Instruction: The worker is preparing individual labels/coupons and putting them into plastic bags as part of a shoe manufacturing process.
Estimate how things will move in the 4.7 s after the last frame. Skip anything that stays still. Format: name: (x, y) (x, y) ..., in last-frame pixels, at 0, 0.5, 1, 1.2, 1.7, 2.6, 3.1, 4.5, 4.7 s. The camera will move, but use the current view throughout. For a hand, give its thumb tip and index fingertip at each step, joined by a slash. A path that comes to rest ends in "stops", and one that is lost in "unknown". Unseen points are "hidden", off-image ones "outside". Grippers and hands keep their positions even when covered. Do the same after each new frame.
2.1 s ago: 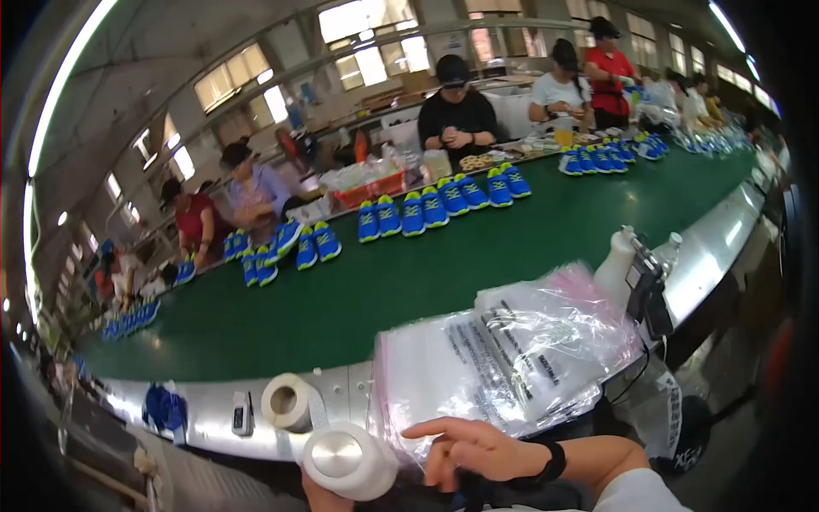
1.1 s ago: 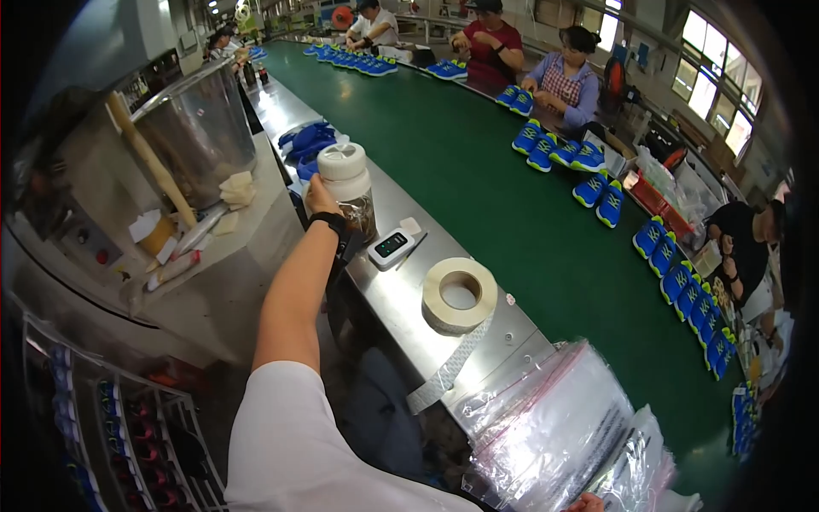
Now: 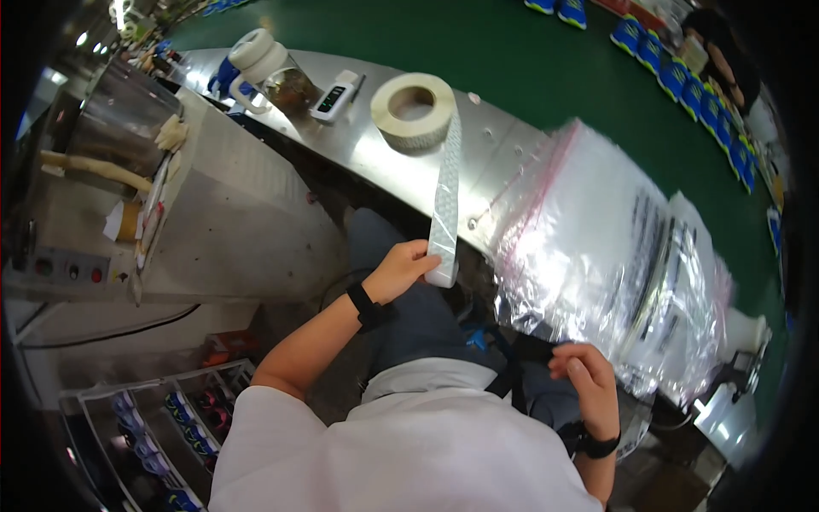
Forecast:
small white label: hidden hidden (472, 269) (469, 264) hidden hidden (577, 244) hidden hidden
clear printed plastic bag: (582, 237) (582, 237) (582, 237) (582, 237) (582, 237) (596, 242) (611, 246) (699, 295) (670, 312)
left hand: (439, 260)/(444, 256) (463, 274)/(457, 253) (470, 271)/(470, 262) (461, 255)/(459, 258) (509, 314)/(527, 266) (500, 269)/(514, 246) (585, 234)/(591, 236) (520, 291)/(557, 239) (465, 280)/(485, 263)
right hand: (571, 361)/(560, 354) (486, 295)/(490, 301) (480, 275)/(481, 277) (488, 282)/(488, 284) (587, 276)/(599, 267) (579, 252)/(579, 257) (633, 265)/(625, 260) (717, 362)/(709, 360) (674, 402)/(669, 405)

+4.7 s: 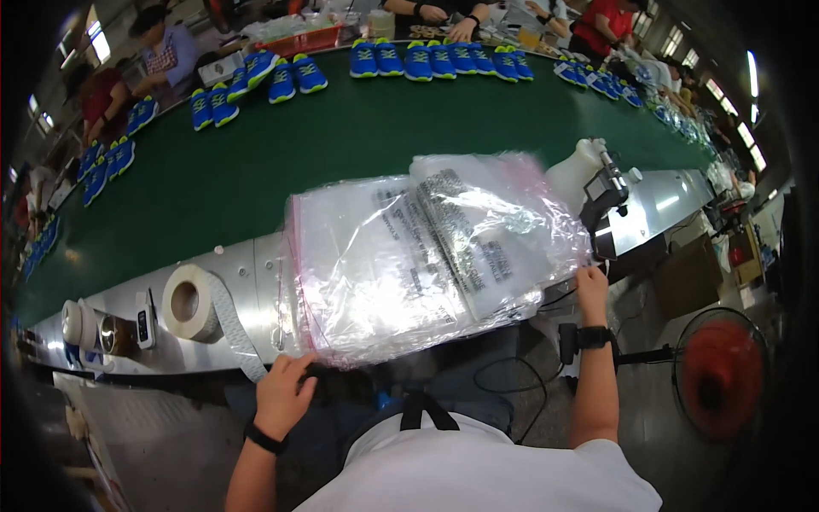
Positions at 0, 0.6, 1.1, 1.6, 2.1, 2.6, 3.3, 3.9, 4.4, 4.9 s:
roll of labels with trailing strip: (195, 303) (188, 304) (183, 318) (182, 312) (188, 305) stops
small white label: hidden hidden hidden (312, 397) (305, 361) (345, 323) (386, 282) hidden hidden hidden
clear printed plastic bag: (365, 269) (365, 269) (365, 269) (365, 269) (365, 269) (366, 266) (369, 265) (510, 231) (493, 231) (493, 231)
left hand: (312, 381)/(311, 360) (286, 374)/(294, 366) (206, 324)/(226, 319) (319, 393)/(313, 381) (294, 360)/(293, 343) (342, 348)/(336, 338) (359, 253)/(382, 275) (234, 385)/(230, 375) (286, 362)/(296, 355) (299, 384)/(302, 370)
right hand: (579, 271)/(579, 277) (330, 378)/(325, 367) (348, 382)/(355, 380) (320, 385)/(322, 384) (368, 344)/(373, 345) (394, 277)/(396, 279) (389, 334)/(395, 291) (567, 258)/(570, 259) (329, 373)/(323, 367) (315, 390)/(305, 377)

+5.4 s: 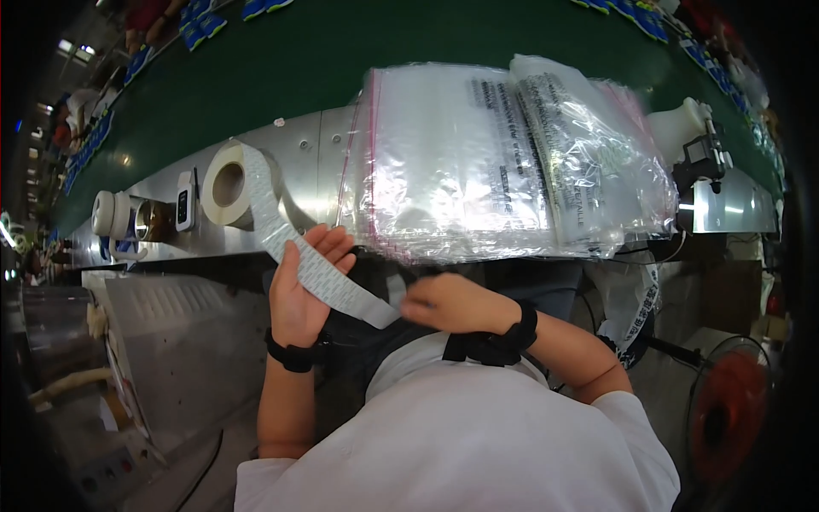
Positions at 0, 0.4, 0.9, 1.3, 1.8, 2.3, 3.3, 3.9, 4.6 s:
small white label: hidden hidden (377, 288) (343, 245) (397, 195) (440, 158) hidden hidden hidden
clear printed plastic bag: (448, 160) (448, 160) (448, 160) (448, 160) (451, 149) (456, 144) (594, 140) (602, 153) (602, 153)
left hand: (284, 241)/(324, 226) (315, 247)/(315, 229) (388, 290)/(385, 281) (342, 248)/(344, 244) (403, 230)/(393, 206) (437, 141)/(450, 140) (346, 272)/(354, 263) (328, 236)/(327, 228) (344, 244)/(355, 248)
right hand: (403, 313)/(405, 301) (390, 289)/(397, 293) (391, 280)/(392, 282) (418, 276)/(433, 274) (461, 172)/(467, 175) (490, 170)/(493, 174) (645, 194)/(648, 186) (388, 275)/(387, 276) (399, 267)/(408, 265)

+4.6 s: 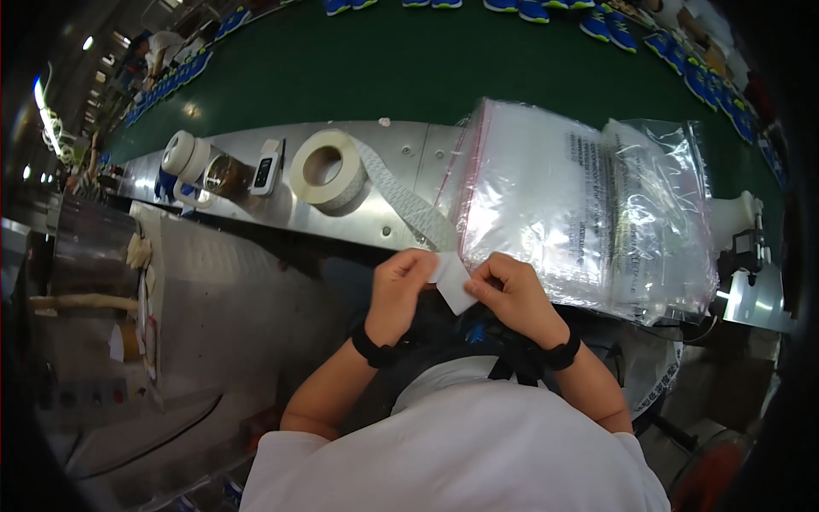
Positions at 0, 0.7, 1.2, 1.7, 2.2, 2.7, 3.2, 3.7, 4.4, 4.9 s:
small white label: (442, 268) (526, 171) hidden hidden hidden hidden (508, 190) (538, 202) hidden hidden
clear printed plastic bag: (537, 201) (536, 186) (547, 195) (541, 199) (539, 197) (539, 187) (560, 187) (551, 191) (610, 214) (659, 228)
left hand: (428, 255)/(436, 261) (510, 154)/(536, 164) (517, 158)/(527, 193) (488, 173)/(508, 193) (534, 199)/(530, 210) (522, 195)/(523, 199) (500, 186)/(508, 184) (544, 186)/(546, 178) (387, 232)/(403, 232) (396, 278)/(406, 272)
right hand: (472, 289)/(479, 289) (534, 214)/(537, 218) (513, 253)/(531, 217) (513, 248)/(529, 215) (541, 205)/(532, 215) (525, 221)/(522, 210) (572, 213)/(568, 214) (592, 209)/(589, 206) (603, 193)/(591, 188) (684, 284)/(685, 279)

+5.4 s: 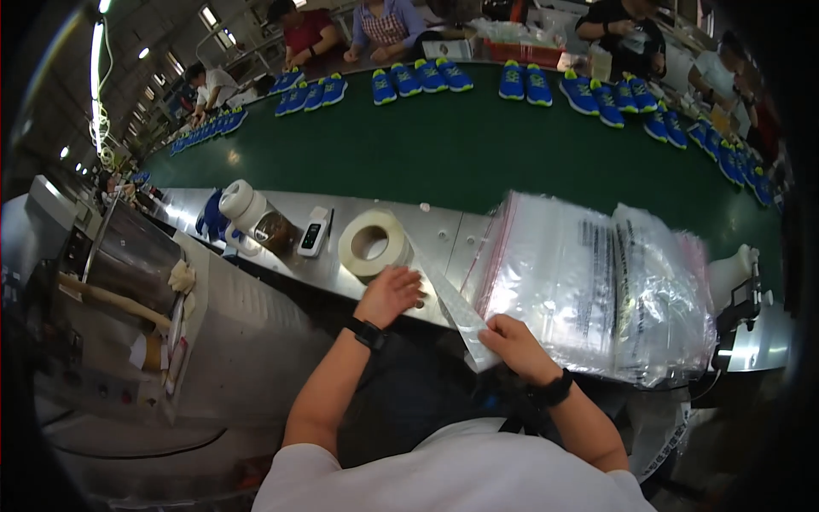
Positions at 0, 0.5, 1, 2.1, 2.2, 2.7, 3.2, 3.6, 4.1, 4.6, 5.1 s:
roll of labels with trailing strip: (375, 248) (387, 214) (391, 226) (391, 218) stops
small white label: hidden hidden (478, 367) hidden hidden hidden hidden hidden hidden hidden (485, 248)
left hand: (387, 265)/(411, 271) (476, 371)/(474, 346) (482, 373)/(478, 371) (510, 315)/(500, 287) (502, 315)/(496, 286) (502, 316)/(495, 288) (508, 307)/(501, 282) (505, 310)/(493, 289) (496, 319)/(494, 298) (486, 317)/(490, 298) (472, 239)/(498, 259)
right hand: (482, 332)/(486, 340) (494, 347)/(503, 356) (485, 375)/(484, 371) (515, 284)/(537, 279) (517, 280)/(537, 277) (524, 281)/(539, 276) (520, 276)/(534, 275) (520, 270)/(536, 267) (528, 278)/(537, 275) (523, 279)/(534, 277) (509, 286)/(530, 278)

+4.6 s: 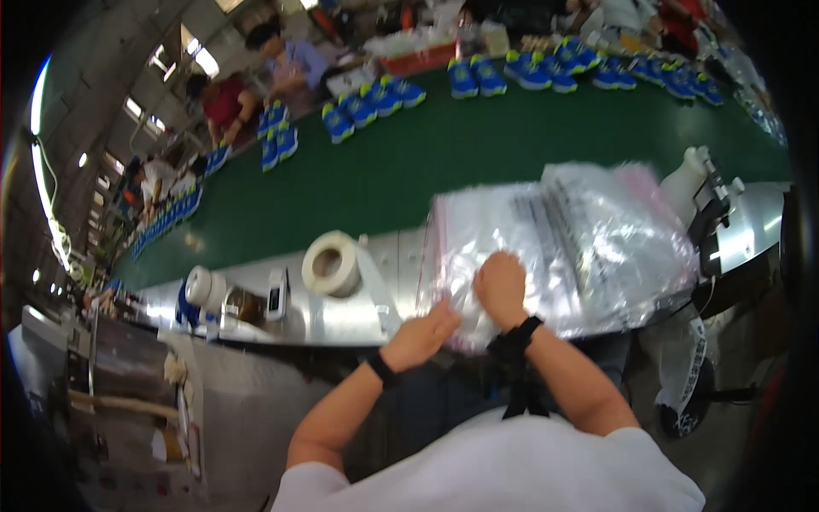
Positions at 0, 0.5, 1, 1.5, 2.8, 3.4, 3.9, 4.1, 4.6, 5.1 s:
small white label: hidden (432, 263) (433, 262) (429, 265) (484, 260) (498, 265) hidden hidden hidden hidden
clear printed plastic bag: (502, 262) (501, 264) (499, 260) (506, 252) (508, 258) (499, 257) (498, 265) (498, 265) (613, 218) (593, 243)
left hand: (450, 327)/(450, 308) (418, 260)/(449, 269) (416, 257)/(444, 273) (412, 264)/(436, 277) (481, 251)/(501, 256) (500, 252)/(510, 259) (447, 258)/(475, 286) (402, 305)/(432, 311) (395, 353)/(397, 349) (427, 333)/(436, 337)
right hand: (478, 278)/(488, 273) (466, 290)/(483, 275) (471, 277)/(480, 270) (457, 285)/(473, 270) (523, 257)/(525, 255) (526, 248)/(526, 252) (486, 339)/(485, 297) (483, 312)/(480, 305) (677, 242)/(671, 247) (469, 354)/(457, 341)

